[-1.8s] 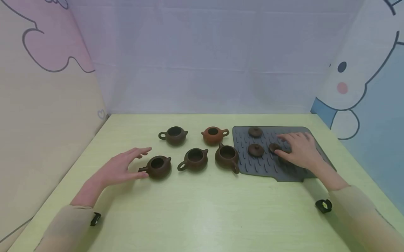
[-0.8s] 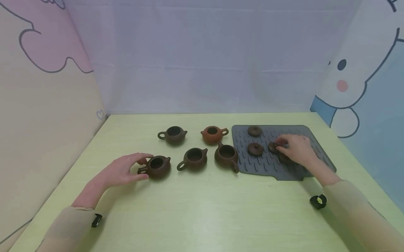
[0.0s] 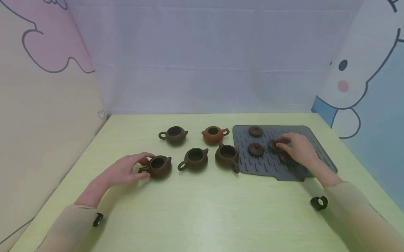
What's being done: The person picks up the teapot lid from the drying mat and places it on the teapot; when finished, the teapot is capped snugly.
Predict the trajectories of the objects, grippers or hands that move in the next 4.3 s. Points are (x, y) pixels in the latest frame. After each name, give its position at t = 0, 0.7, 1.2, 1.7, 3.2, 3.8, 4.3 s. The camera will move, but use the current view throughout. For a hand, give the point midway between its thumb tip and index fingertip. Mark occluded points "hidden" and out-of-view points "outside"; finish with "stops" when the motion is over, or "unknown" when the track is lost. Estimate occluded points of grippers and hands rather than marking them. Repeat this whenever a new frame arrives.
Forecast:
dark brown teapot lid: (275, 145) (257, 138) (237, 139) (213, 143) (156, 158) (157, 162) (157, 162)
right hand: (275, 143) (258, 137) (238, 139) (213, 142) (156, 157) (155, 161) (155, 162)

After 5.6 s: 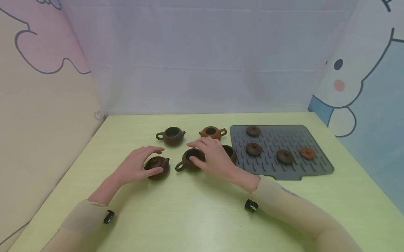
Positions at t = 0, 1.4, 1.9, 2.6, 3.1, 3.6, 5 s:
dark brown teapot lid: (254, 148) (254, 148) (254, 148) (254, 149) (253, 149) (252, 148) (223, 141)
left hand: (162, 160) (187, 157) stops
right hand: (187, 152) (236, 141) (248, 139) (255, 146) (254, 146) (253, 145) (224, 139)

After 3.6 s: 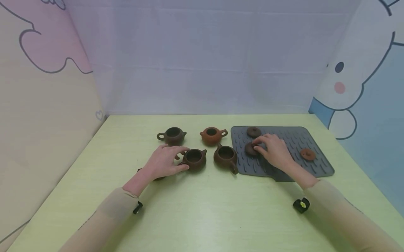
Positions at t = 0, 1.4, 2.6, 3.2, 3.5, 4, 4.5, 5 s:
dark brown teapot lid: (252, 149) (224, 141) (194, 153) stops
left hand: (188, 159) (188, 159) (185, 160) (186, 161) (186, 160) (186, 161) (186, 160) (192, 152)
right hand: (253, 146) (224, 139) (193, 150) (192, 153) (192, 153) (191, 154) (197, 152) (211, 150)

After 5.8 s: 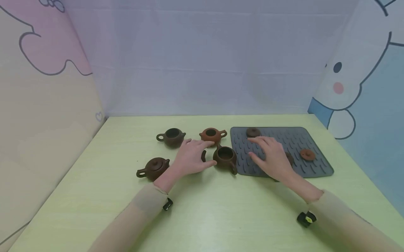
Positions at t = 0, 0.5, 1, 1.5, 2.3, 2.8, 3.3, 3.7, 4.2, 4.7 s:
dark brown teapot lid: (288, 158) (288, 158) (288, 158) (288, 158) (284, 158) (284, 158) (276, 155) (264, 151) (253, 148) (238, 147)
right hand: (248, 147) (267, 147) (278, 147) (286, 153) (286, 155) (286, 155) (277, 153) (265, 149) (254, 146) (239, 146)

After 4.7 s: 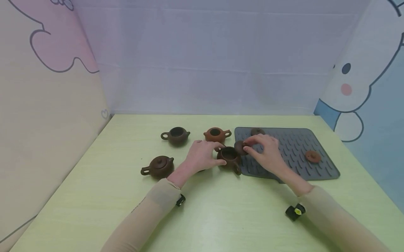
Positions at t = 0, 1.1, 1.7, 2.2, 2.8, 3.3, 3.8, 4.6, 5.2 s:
dark brown teapot lid: (242, 147) (229, 153) stops
left hand: (224, 155) (223, 154) (223, 155) (223, 155) (206, 151) (180, 143) (160, 135) (166, 134) (171, 135)
right hand: (243, 146) (229, 151) (229, 152) (229, 151) (233, 148) (240, 143) (245, 138) (253, 133) (255, 125)

